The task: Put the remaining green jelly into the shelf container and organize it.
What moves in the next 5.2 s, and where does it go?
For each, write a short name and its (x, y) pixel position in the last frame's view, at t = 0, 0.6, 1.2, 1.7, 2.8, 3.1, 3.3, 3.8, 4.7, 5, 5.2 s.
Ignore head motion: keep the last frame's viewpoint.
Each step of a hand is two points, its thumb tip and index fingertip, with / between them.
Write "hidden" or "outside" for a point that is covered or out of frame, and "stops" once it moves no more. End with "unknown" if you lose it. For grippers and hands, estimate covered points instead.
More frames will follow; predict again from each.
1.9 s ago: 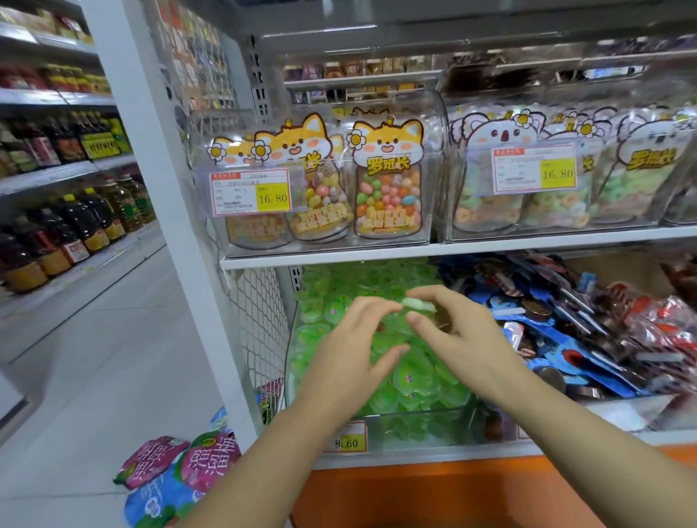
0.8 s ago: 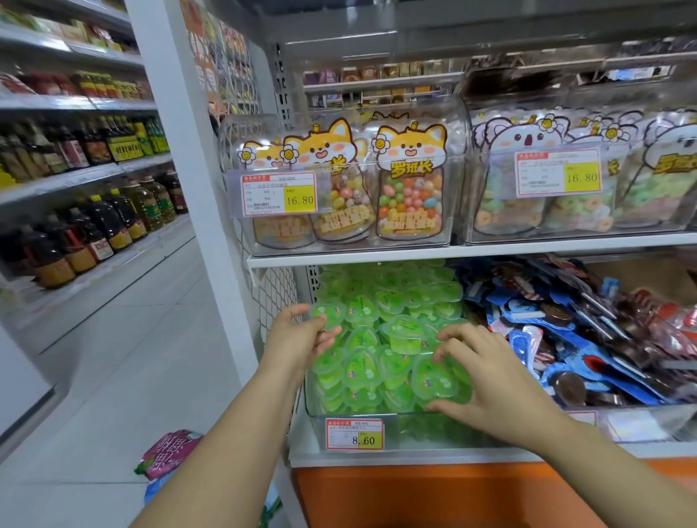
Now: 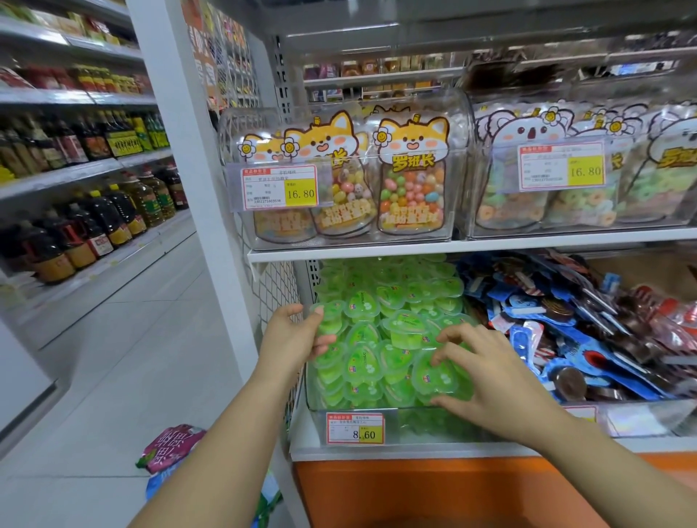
green jelly cup: (406, 329) (406, 329) (406, 329) (401, 327) (366, 294) (359, 322) stops
left hand: (320, 306)/(304, 302) (321, 310)/(311, 298) (342, 327)/(348, 324) (331, 329)/(331, 306) (350, 291)/(355, 291) (346, 329)/(336, 290) (361, 349)/(339, 291) (361, 356)/(341, 294) stops
right hand: (427, 405)/(433, 366) (434, 405)/(435, 365) (418, 349)/(411, 319) (413, 341)/(411, 332) (366, 320)/(371, 289) (367, 327)/(371, 311) (368, 331)/(371, 314) (366, 331)/(374, 322) (356, 324)/(373, 305) (353, 328)/(373, 304) (354, 330)/(374, 302)

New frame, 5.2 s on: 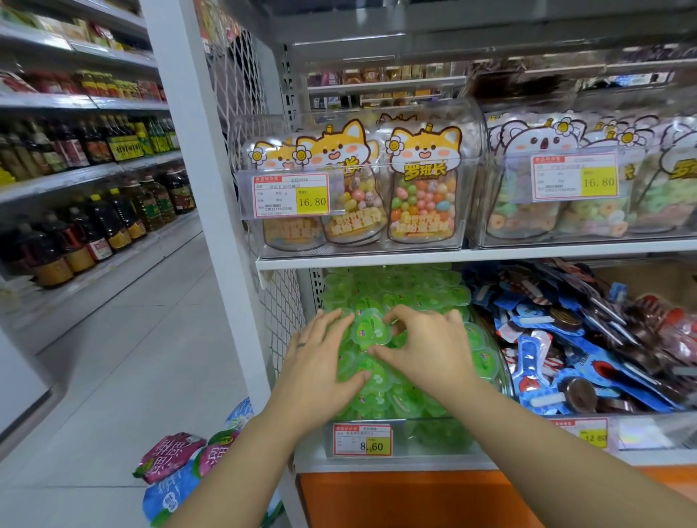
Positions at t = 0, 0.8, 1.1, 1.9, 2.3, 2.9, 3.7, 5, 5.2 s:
left hand: (372, 363)/(353, 301) (408, 429)/(414, 383) (407, 429)/(415, 384) (397, 425)/(406, 375) (405, 422)/(403, 366) (412, 420)/(405, 360) (413, 419)/(401, 365) (427, 417)/(406, 373) (421, 415)/(406, 371)
right hand: (362, 339)/(381, 310) (441, 407)/(434, 375) (442, 390)/(440, 365) (438, 398)/(435, 362) (423, 400)/(414, 367) (424, 402)/(416, 365) (440, 401)/(437, 365) (424, 415)/(436, 369) (441, 399)/(435, 364)

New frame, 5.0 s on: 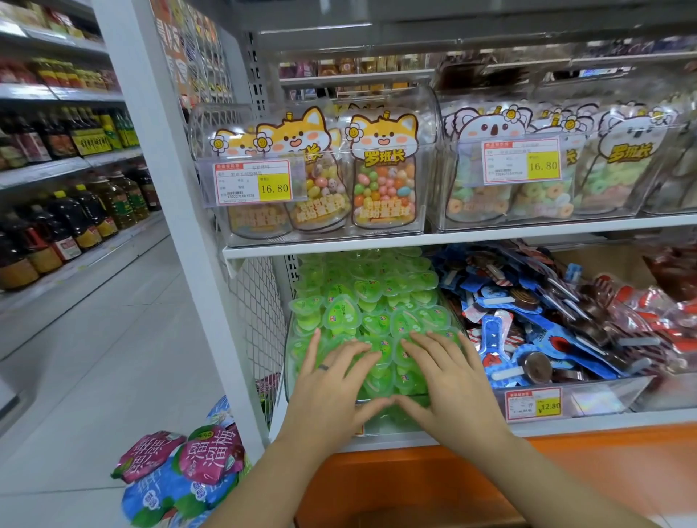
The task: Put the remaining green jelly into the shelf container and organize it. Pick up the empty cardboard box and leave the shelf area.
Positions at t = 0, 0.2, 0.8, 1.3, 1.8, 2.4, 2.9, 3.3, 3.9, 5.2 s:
empty cardboard box: (419, 518) (419, 518) (419, 518) (419, 518) (419, 518) outside outside outside outside hidden
left hand: (395, 394)/(376, 355) (389, 393)/(376, 353) (390, 392)/(375, 352) (392, 390)/(378, 353) (424, 515)/(428, 498) outside/(386, 504) outside outside outside unknown
right hand: (393, 393)/(405, 350) (409, 378)/(404, 345) (407, 382)/(403, 348) (416, 373)/(408, 347) (508, 496)/(497, 479) outside/(526, 512) outside outside outside outside

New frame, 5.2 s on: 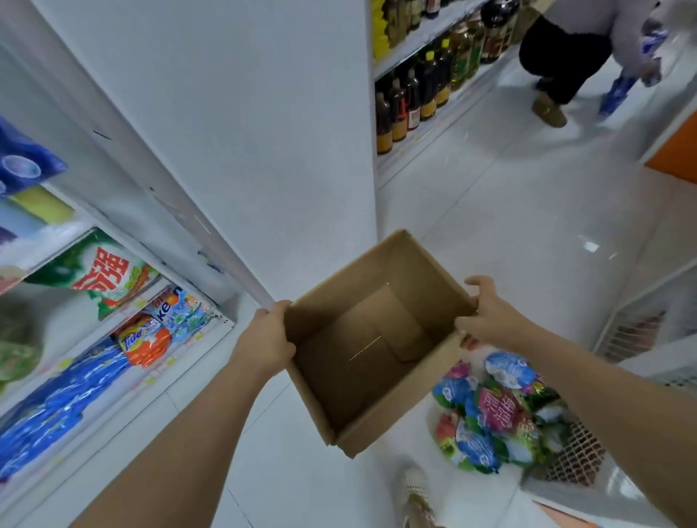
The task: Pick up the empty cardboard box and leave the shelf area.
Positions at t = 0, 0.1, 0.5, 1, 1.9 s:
empty cardboard box: (376, 343) (369, 301) (378, 177) (436, 91) (395, 164)
left hand: (282, 341)/(294, 301) (283, 313)/(291, 276) (313, 196)/(314, 174) (390, 122)/(381, 106) (404, 198)/(390, 203)
right hand: (456, 320)/(460, 279) (444, 273)/(448, 251) (451, 164)/(445, 156) (489, 79)/(481, 77) (415, 169)/(407, 166)

